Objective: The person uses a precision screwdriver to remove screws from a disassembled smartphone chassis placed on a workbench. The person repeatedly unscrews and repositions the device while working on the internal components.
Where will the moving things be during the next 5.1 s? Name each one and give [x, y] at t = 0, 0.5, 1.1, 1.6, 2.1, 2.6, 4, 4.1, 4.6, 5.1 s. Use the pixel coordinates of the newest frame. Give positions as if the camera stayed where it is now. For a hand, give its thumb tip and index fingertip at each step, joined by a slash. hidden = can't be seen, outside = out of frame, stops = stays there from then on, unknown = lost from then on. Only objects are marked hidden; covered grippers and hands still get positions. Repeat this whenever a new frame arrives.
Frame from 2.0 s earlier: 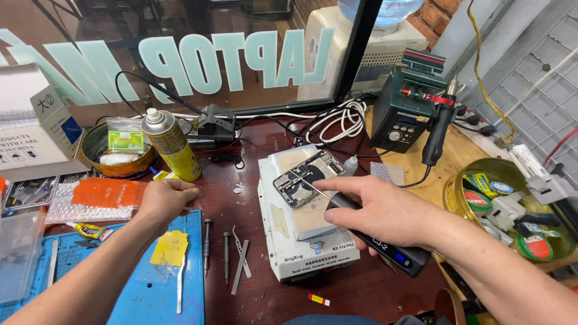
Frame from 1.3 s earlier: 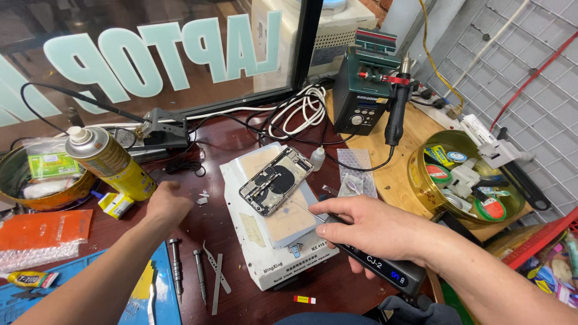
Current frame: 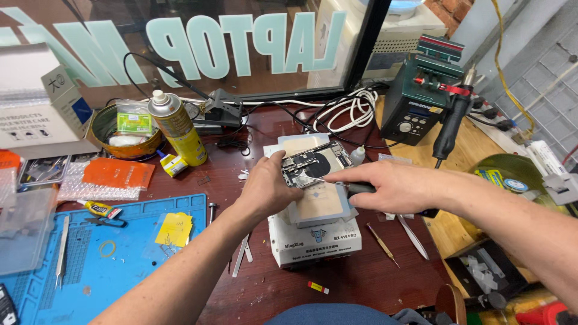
black CJ-2 electric precision screwdriver: [368, 190] [374, 165] [372, 159] [370, 161] [369, 162] [371, 162] [372, 166] [371, 166] [370, 166] [383, 162]
left hand: [301, 194]/[281, 155] [310, 191]/[285, 156] [308, 193]/[284, 158] [309, 194]/[284, 157] [308, 194]/[286, 159] [309, 193]/[286, 160] [309, 191]/[283, 157] [308, 192]/[284, 158] [308, 193]/[285, 160] [309, 178]/[304, 165]
right hand: [355, 202]/[320, 178] [365, 184]/[328, 169] [369, 172]/[333, 173] [368, 171]/[332, 172] [367, 174]/[330, 174] [366, 175]/[325, 175] [365, 179]/[324, 173] [365, 180]/[327, 176] [365, 178]/[325, 176] [374, 182]/[330, 170]

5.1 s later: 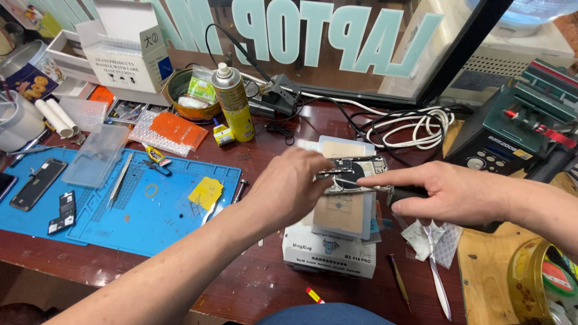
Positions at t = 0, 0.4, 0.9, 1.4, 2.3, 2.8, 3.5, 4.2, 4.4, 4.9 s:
black CJ-2 electric precision screwdriver: [418, 193] [385, 233] [404, 238] [386, 227] [380, 227] [381, 228] [372, 228] [368, 228] [371, 230] [372, 231]
left hand: [329, 183]/[329, 168] [285, 203]/[288, 198] [250, 143]/[254, 144] [314, 189]/[303, 134] [330, 197]/[322, 157] stops
right hand: [399, 212]/[357, 183] [354, 245]/[323, 205] [370, 243]/[363, 202] [361, 230]/[356, 203] [356, 231]/[348, 199] [358, 232]/[350, 197] [352, 230]/[346, 194] [351, 228]/[350, 197] [352, 232]/[348, 195] [353, 232]/[347, 197]

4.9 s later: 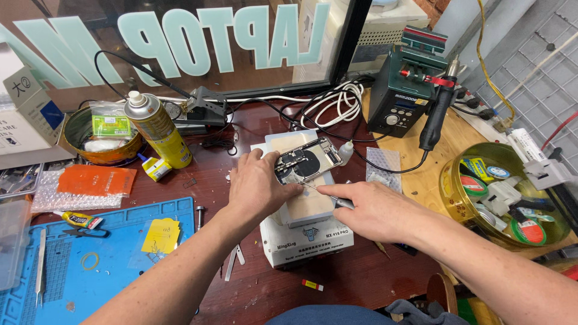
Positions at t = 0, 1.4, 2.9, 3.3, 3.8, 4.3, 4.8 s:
black CJ-2 electric precision screwdriver: [349, 205] [346, 199] [363, 227] [352, 222] [393, 211] [343, 197] [339, 198]
left hand: [300, 192]/[277, 159] [299, 190]/[275, 156] [273, 225]/[277, 221] [254, 219]/[252, 210] [184, 151]/[177, 154] [284, 136]/[285, 132] [296, 141]/[296, 146]
right hand: [335, 213]/[316, 185] [337, 207]/[317, 185] [338, 250]/[298, 221] [330, 243]/[293, 211] [351, 191]/[334, 162] [342, 160]/[336, 170] [342, 161]/[335, 162]

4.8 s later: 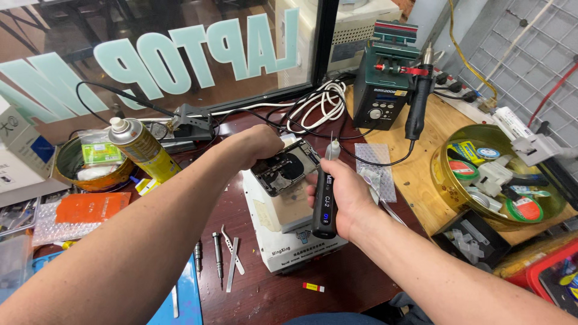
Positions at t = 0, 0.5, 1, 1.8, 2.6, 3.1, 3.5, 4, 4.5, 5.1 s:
opened smartphone chassis: [286, 168] [269, 165] [274, 176] [272, 175] [273, 174] [272, 174] [271, 174] stops
black CJ-2 electric precision screwdriver: [326, 199] [354, 205] [361, 227] [356, 234] [356, 234] [355, 233] [355, 233] [354, 235] [352, 235] [359, 244]
left hand: [280, 147]/[281, 152] [250, 158]/[258, 164] [284, 199]/[244, 153] [291, 214]/[249, 162] [296, 197]/[252, 158] [291, 205]/[252, 166] [285, 204]/[251, 166] [274, 192]/[252, 165] stops
right hand: [324, 162]/[319, 164] [336, 170]/[331, 157] [322, 207]/[310, 179] [317, 213]/[306, 188] [317, 214]/[304, 189] [317, 214]/[304, 189] [316, 215]/[304, 189] [316, 216]/[303, 190] [316, 216]/[302, 188] [319, 219]/[307, 193]

